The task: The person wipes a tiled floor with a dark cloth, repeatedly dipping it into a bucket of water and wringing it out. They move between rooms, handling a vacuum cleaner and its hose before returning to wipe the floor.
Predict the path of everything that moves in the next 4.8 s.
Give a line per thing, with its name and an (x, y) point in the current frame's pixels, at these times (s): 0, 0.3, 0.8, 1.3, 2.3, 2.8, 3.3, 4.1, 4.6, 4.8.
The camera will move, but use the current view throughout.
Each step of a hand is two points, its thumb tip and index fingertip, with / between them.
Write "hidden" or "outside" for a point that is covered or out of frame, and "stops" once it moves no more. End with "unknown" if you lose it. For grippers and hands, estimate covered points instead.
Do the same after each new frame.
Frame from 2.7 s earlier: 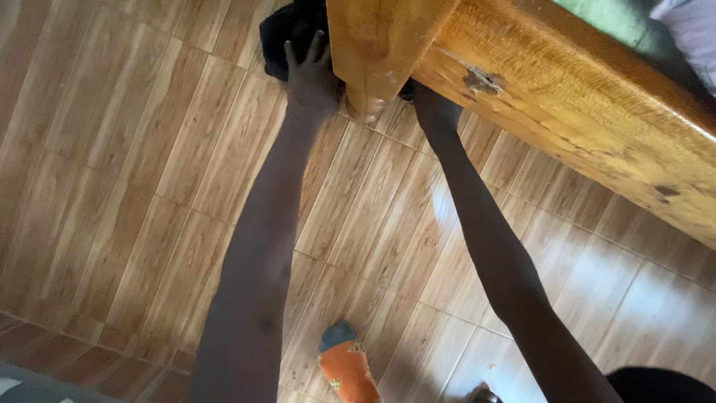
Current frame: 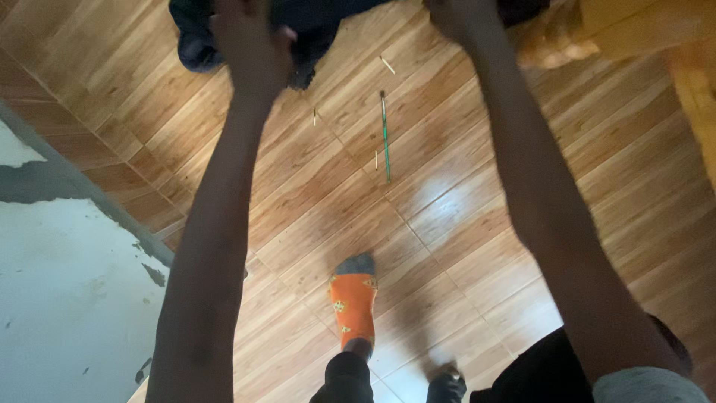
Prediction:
dark cloth: (324, 17) (347, 4) (315, 78) (467, 143) (385, 303) (513, 371) (381, 380) outside outside outside
left hand: (289, 36)/outside (313, 72)/(303, 30) (269, 139)/(266, 99) (408, 181)/(407, 129) (418, 329)/(421, 290) (409, 345)/(432, 311) unknown
right hand: (419, 4)/outside (378, 65)/(393, 14) (399, 162)/(393, 127) (496, 223)/(527, 187) unknown

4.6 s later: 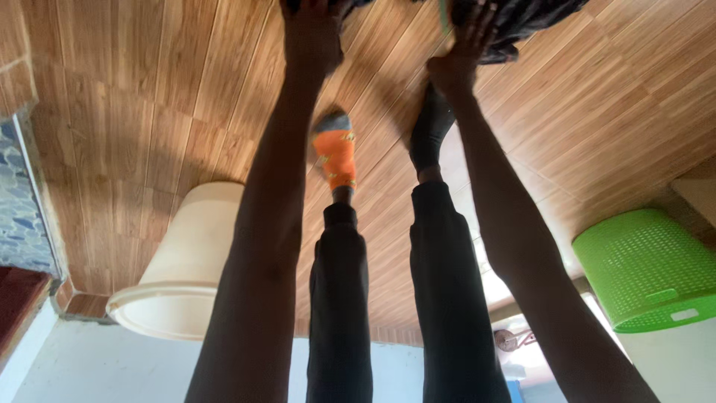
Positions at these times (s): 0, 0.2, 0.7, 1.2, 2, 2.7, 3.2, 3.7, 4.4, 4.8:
dark cloth: (492, 18) (393, 33) (372, 97) (351, 135) (320, 86) stops
green paintbrush with small sticks: (443, 16) (443, 16) (443, 16) (443, 16) (443, 16) (393, 147) (370, 208) (376, 226) outside outside
left hand: (336, 44)/outside (282, 76)/(289, 32) (291, 162)/(275, 131) (314, 192)/(306, 175) (275, 174)/(253, 173) (322, 187)/(308, 178) (325, 188)/(348, 190) (328, 244)/(344, 258) outside outside
right hand: (439, 64)/(479, 6) (378, 111)/(400, 54) (389, 156)/(370, 117) (390, 180)/(391, 166) (355, 158)/(365, 145) (346, 151)/(347, 148) (342, 219)/(340, 211) (352, 305)/(349, 293) outside outside

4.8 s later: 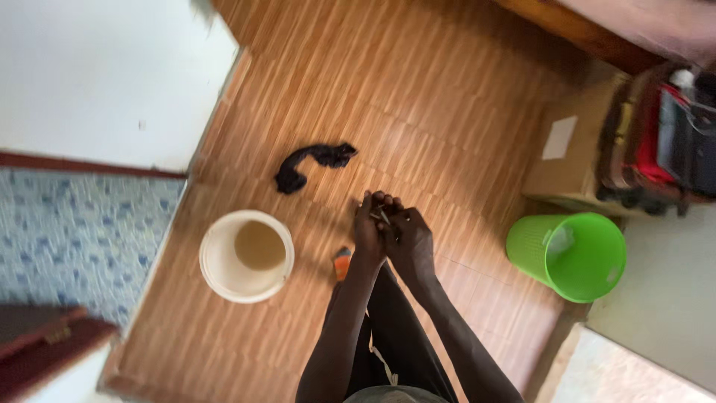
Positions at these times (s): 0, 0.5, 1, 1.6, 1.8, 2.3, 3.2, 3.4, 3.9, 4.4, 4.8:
green paintbrush with small sticks: (383, 218) (493, 325) outside outside outside outside outside outside outside outside outside
left hand: (364, 193)/(381, 200) (490, 289)/(502, 308) outside outside outside outside outside outside outside outside outside
right hand: (385, 225)/(387, 218) (500, 343)/(508, 336) outside outside outside outside outside outside outside outside outside

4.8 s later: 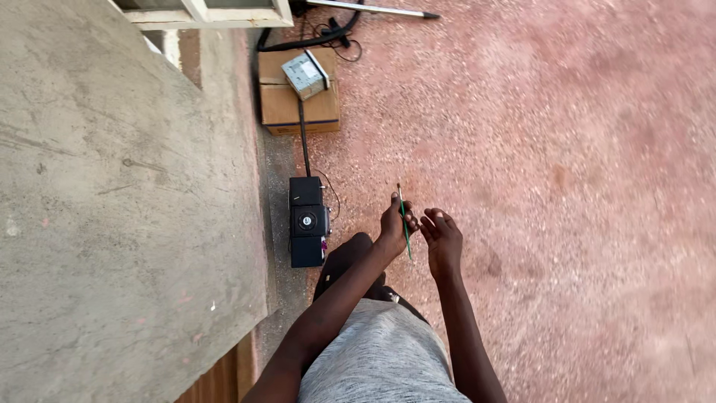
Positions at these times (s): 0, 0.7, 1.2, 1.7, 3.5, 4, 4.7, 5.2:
green paintbrush with small sticks: (404, 221) (414, 45) outside outside (292, 85) hidden hidden hidden
left hand: (392, 193)/(408, 206) (392, 35)/(409, 38) outside outside (288, 88)/(286, 89) (262, 43)/(262, 41) outside outside
right hand: (440, 213)/(432, 208) (446, 20)/(435, 26) outside outside (300, 51)/(302, 55) (267, 17)/(258, 23) outside outside/(304, 5)

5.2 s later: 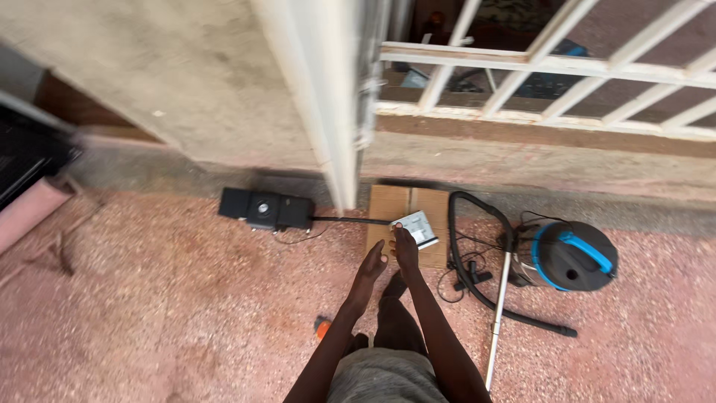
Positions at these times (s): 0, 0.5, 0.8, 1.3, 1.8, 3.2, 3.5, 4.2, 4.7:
left hand: (384, 259)/(381, 242) (223, 308)/(206, 293) (176, 315)/(153, 307) (13, 279)/outside outside outside outside outside outside
right hand: (400, 226)/(392, 230) (239, 276)/(247, 263) (162, 296)/(166, 280) (5, 270)/(4, 256) outside outside outside outside outside

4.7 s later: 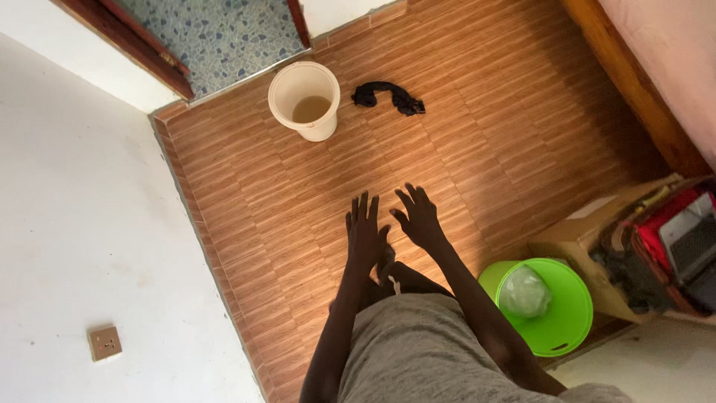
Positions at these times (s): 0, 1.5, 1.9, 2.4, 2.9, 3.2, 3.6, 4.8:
dark cloth: (389, 91) (389, 91) (386, 88) (382, 106) (364, 64) (327, 47) (292, 82) (321, 124)
left hand: (388, 228)/(375, 196) (379, 86)/(376, 71) (373, 93)/(375, 79) (374, 104)/(371, 96) (360, 60)/(356, 55) (322, 38)/(316, 32) (294, 79)/(283, 76) (317, 122)/(308, 118)
right hand: (392, 214)/(398, 192) (399, 89)/(403, 81) (394, 94)/(398, 79) (388, 101)/(389, 97) (368, 60)/(367, 50) (332, 38)/(326, 26) (301, 72)/(293, 64) (315, 113)/(312, 108)

